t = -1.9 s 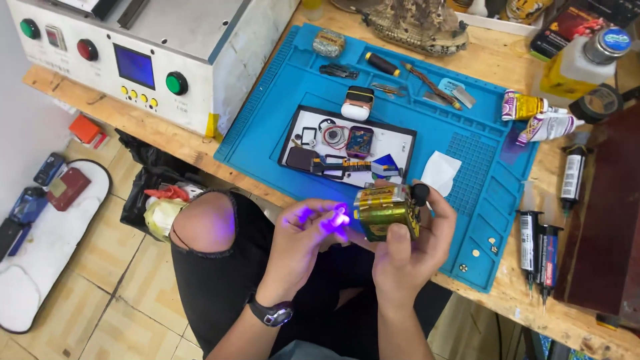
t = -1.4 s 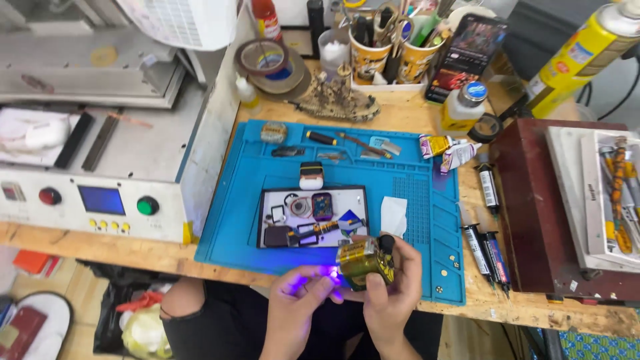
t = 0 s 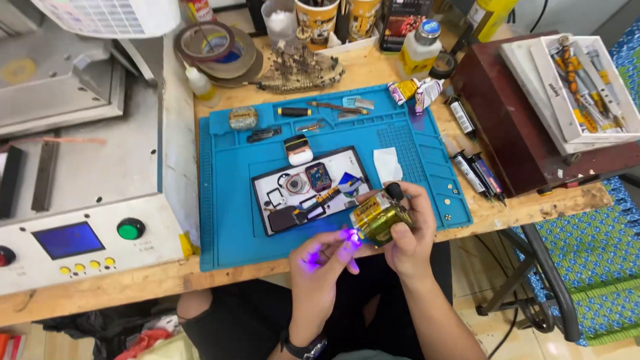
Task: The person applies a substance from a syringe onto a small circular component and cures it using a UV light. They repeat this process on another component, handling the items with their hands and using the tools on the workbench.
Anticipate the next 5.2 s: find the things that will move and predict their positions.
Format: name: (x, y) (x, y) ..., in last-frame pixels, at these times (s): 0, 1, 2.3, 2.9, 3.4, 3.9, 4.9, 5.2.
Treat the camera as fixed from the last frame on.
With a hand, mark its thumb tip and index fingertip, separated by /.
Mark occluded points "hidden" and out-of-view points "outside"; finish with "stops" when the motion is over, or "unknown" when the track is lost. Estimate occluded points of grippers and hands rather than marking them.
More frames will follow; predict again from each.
yellow and black UV lamp: (381, 215) (380, 219) (381, 221) (382, 225) (382, 221) (382, 221) (402, 201) (402, 201)
small gold circular component: (354, 237) (354, 242) (353, 243) (356, 248) (356, 244) (354, 242) (361, 277) (360, 272)
left hand: (356, 243)/(354, 233) (357, 248)/(355, 240) (356, 250)/(349, 243) (354, 250)/(348, 244) (353, 247)/(347, 245) (354, 245)/(348, 245) (363, 283)/(357, 280) (362, 278)/(353, 276)
right hand: (396, 226)/(390, 191) (397, 225)/(388, 193) (398, 230)/(397, 196) (399, 234)/(393, 201) (399, 228)/(393, 195) (403, 232)/(394, 195) (391, 281)/(391, 256) (367, 273)/(368, 248)

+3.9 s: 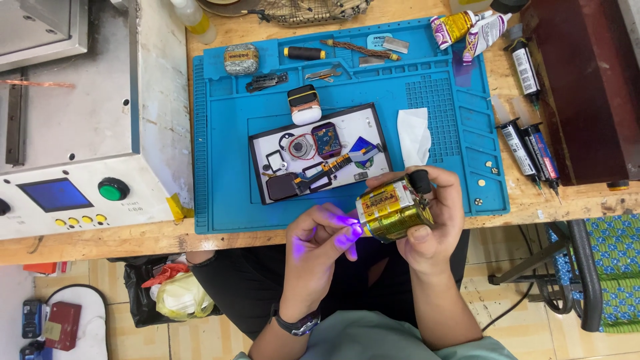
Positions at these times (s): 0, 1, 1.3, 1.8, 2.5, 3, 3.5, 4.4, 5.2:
yellow and black UV lamp: (394, 208) (423, 181) stops
small gold circular component: (357, 227) (357, 275) (357, 268) (360, 258) (356, 282) (353, 289) (354, 291) (357, 285) (353, 291)
left hand: (356, 231)/(349, 230) (360, 282)/(352, 278) (359, 275)/(349, 272) (348, 267)/(343, 249) (357, 288)/(354, 272) (358, 294)/(346, 279) (360, 297)/(346, 281) (363, 293)/(347, 275) (345, 287)/(345, 285)
right hand: (416, 233)/(414, 176) (392, 286)/(397, 257) (366, 270)/(372, 241) (368, 254)/(377, 221) (364, 276)/(371, 237) (373, 271)/(365, 238) (372, 281)/(368, 241) (363, 279)/(365, 240) (361, 291)/(371, 249)

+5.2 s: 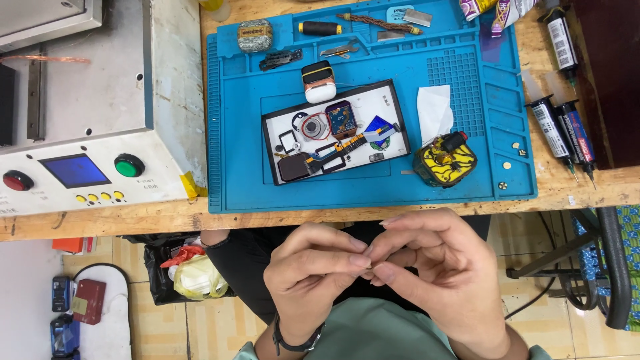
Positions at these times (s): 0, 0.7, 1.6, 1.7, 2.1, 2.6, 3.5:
small gold circular component: (369, 268) hidden (373, 270) (373, 267) (372, 265) (439, 230) (561, 158)
left hand: (361, 264)/(361, 261) (363, 266)/(363, 264) (374, 273)/(364, 260) (372, 271)/(368, 261) (372, 265)/(365, 258) (383, 237)/(379, 218) (339, 196)/(350, 198)
right hand: (378, 269)/(389, 227) (379, 276)/(389, 232) (383, 274)/(390, 235) (381, 269)/(386, 233) (381, 266)/(386, 229) (446, 235)/(462, 207) (566, 163)/(574, 151)

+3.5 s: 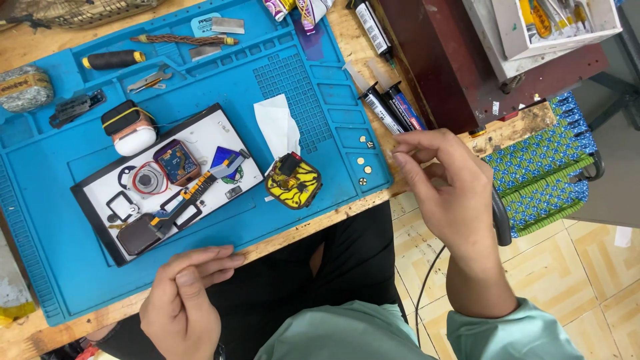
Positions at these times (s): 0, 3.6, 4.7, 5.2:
small gold circular component: (392, 151) hidden hidden (175, 295)
right hand: (398, 154)/(399, 142) (458, 156)/(490, 175) (249, 292)/(251, 256) (487, 158)/(477, 131)

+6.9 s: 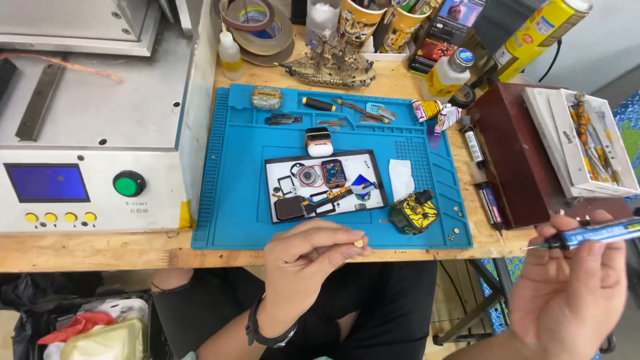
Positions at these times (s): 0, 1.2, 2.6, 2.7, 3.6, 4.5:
small gold circular component: (359, 243) (355, 267) (351, 256) (353, 256) (355, 265) (358, 266)
black glue syringe with blue and white label: (596, 234) (465, 266) (475, 271) (476, 269) (477, 270) (477, 277)
left hand: (359, 249)/(360, 238) (358, 274)/(352, 261) (349, 256)/(355, 248) (351, 261)/(357, 249) (351, 265)/(355, 257) (352, 262)/(365, 263)
right hand: (588, 239)/(594, 215) (437, 267)/(544, 257) (454, 272)/(548, 267) (450, 269)/(550, 266) (451, 271)/(546, 264) (457, 272)/(551, 273)

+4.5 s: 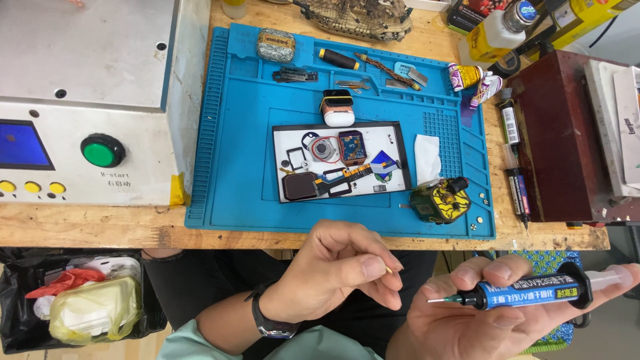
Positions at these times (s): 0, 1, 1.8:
left hand: (382, 264)/(396, 265) (390, 290)/(395, 267) (384, 272)/(398, 259)
right hand: (530, 301)/(619, 295) (579, 302)/(624, 285) (531, 304)/(621, 295)

